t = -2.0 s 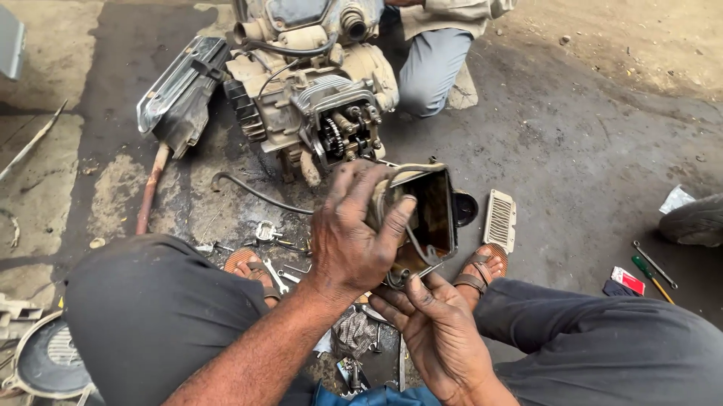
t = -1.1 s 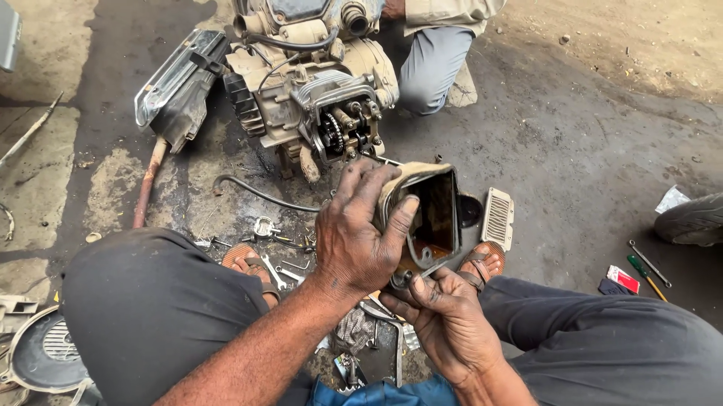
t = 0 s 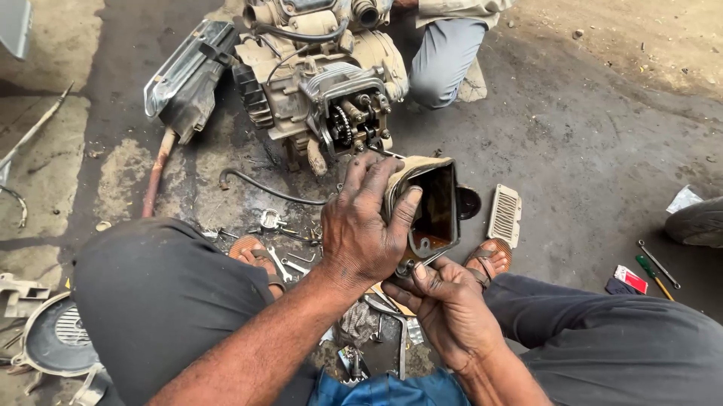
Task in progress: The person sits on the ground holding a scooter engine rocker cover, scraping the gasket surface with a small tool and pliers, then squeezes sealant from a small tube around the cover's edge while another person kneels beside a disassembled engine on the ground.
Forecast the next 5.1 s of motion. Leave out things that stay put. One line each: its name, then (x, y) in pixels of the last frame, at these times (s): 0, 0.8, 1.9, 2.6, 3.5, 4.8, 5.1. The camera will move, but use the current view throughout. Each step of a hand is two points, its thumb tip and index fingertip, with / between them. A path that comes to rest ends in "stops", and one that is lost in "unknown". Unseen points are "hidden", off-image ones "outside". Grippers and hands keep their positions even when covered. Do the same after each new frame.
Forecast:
metal rocker cover with gasket: (420, 212) (428, 217) (341, 159) (362, 169) (383, 194) (390, 197) (390, 190)
small steel spanner: hidden (372, 287) (372, 287) hidden (397, 247) (472, 261) (459, 269)
left hand: (417, 195)/(399, 166) (413, 189)/(393, 163) (302, 123)/(312, 122) (333, 144)/(329, 133) (360, 168)/(350, 147) (369, 166)/(355, 143) (364, 172)/(350, 146)
right hand: (420, 265)/(409, 260) (428, 276)/(426, 258) (387, 284)/(382, 270) (377, 259)/(382, 246) (427, 299)/(415, 254) (472, 307)/(462, 278) (460, 305)/(456, 278)

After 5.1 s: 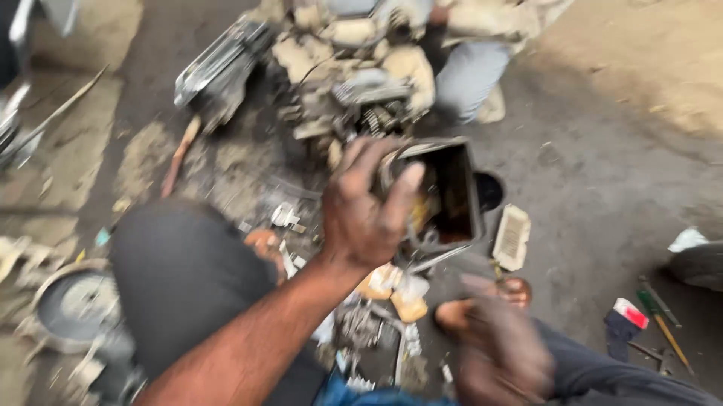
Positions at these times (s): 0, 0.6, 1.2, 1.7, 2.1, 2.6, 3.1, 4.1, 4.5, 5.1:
metal rocker cover with gasket: (432, 200) (425, 208) (424, 206) (419, 209) (405, 193) (422, 222) (421, 235) (416, 232) stops
small steel spanner: (483, 286) (430, 280) (450, 291) (411, 281) (385, 319) (384, 344) stops
left hand: (411, 179)/(395, 152) (413, 179)/(399, 154) (412, 175)/(397, 153) (408, 175)/(394, 153) (382, 154)/(373, 143) (405, 178)/(399, 177) (389, 185)/(390, 213) (365, 175)/(391, 201) (365, 177)/(385, 208) (379, 181)/(383, 220)
right hand: (480, 323)/(480, 295) (443, 313)/(450, 289) (453, 314)/(456, 289) (431, 316)/(436, 300) (400, 347)/(410, 343) (421, 281)/(420, 241) (412, 284)/(406, 256) (421, 278)/(410, 257) (409, 282)/(423, 259) (412, 286)/(413, 261)

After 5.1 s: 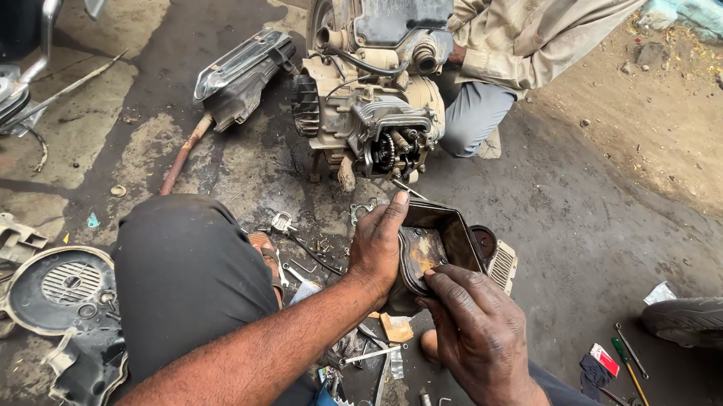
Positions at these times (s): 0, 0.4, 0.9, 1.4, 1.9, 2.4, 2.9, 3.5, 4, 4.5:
metal rocker cover with gasket: (429, 250) (426, 256) (434, 276) (460, 260) (471, 264) (476, 265) (462, 258) (527, 303) (530, 316) (521, 307)
left hand: (400, 195)/(398, 234) (396, 204)/(408, 223) (426, 242)/(421, 243) (444, 247)/(435, 223) (464, 255)/(448, 216) (471, 251)/(453, 216) (453, 239)/(438, 222) (551, 343)/(559, 326) (527, 354)/(539, 349) (565, 333)/(585, 327)
right hand: (425, 301)/(430, 276) (429, 311)/(420, 277) (437, 315)/(438, 286) (494, 331)/(499, 309) (473, 310)/(471, 276) (465, 317)/(478, 281) (514, 315)/(480, 287) (550, 329)/(513, 297) (550, 334)/(515, 314) (539, 322)/(507, 302)

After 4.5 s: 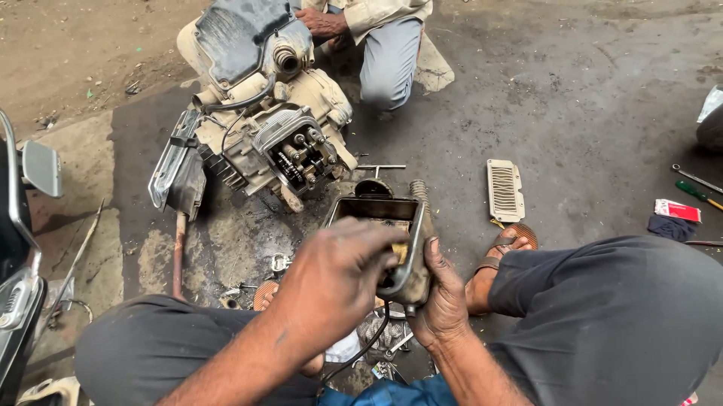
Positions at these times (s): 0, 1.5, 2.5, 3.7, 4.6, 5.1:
metal rocker cover with gasket: (382, 246) (358, 243) (354, 241) (374, 350) (368, 321) (364, 308)
left hand: (389, 257)/(405, 240) (324, 264)/(333, 230) (323, 285)/(308, 224) (358, 345)/(365, 298) (314, 299)/(338, 279) (305, 299)/(331, 270)
right hand: (436, 241)/(406, 238) (396, 256)/(387, 223) (385, 270)/(388, 231) (374, 314)/(380, 305) (409, 266)/(392, 254) (414, 310)/(398, 272)

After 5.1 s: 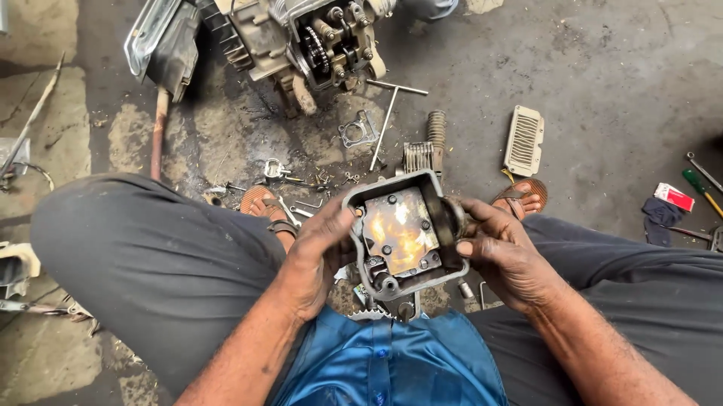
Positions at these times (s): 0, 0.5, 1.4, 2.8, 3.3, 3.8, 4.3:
metal rocker cover with gasket: (403, 235) (400, 224) (462, 198) (548, 187) (522, 189) (499, 166) (441, 201)
left hand: (348, 212)/(369, 188) (365, 240)/(364, 189) (404, 216)/(364, 172) (463, 219)/(463, 207) (425, 148)/(405, 107) (409, 153)/(421, 143) (388, 156)/(406, 154)
right hand: (461, 246)/(439, 204) (462, 231)/(438, 206) (501, 229)/(466, 197) (511, 224)/(515, 173) (539, 224)/(499, 187) (549, 209)/(508, 173) (482, 231)/(470, 201)

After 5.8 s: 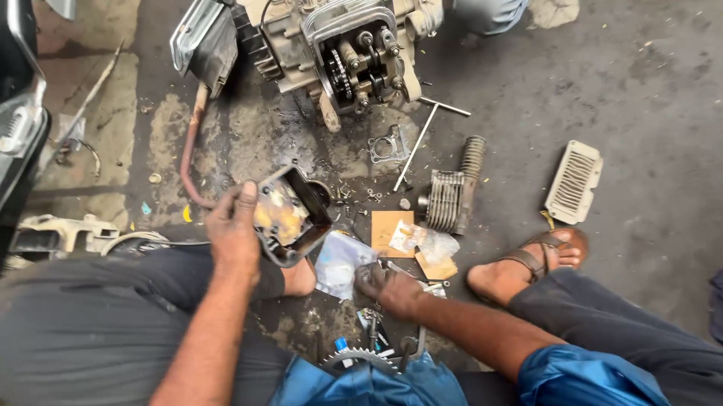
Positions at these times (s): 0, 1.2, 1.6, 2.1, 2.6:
metal rocker cover with gasket: (288, 214) (387, 224) (369, 237) (369, 237) hidden
crumpled greasy gray rag: (369, 279) hidden hidden hidden (518, 260)
left hand: (251, 187)/(255, 189) (391, 196)/(371, 189) (517, 227)/(513, 251) (513, 220)/(515, 208) (156, 228)/(144, 208)
right hand: (393, 295)/(355, 277) (477, 282)/(491, 278) (547, 241)/(531, 242) (443, 282)/(434, 280) (500, 265)/(499, 256)

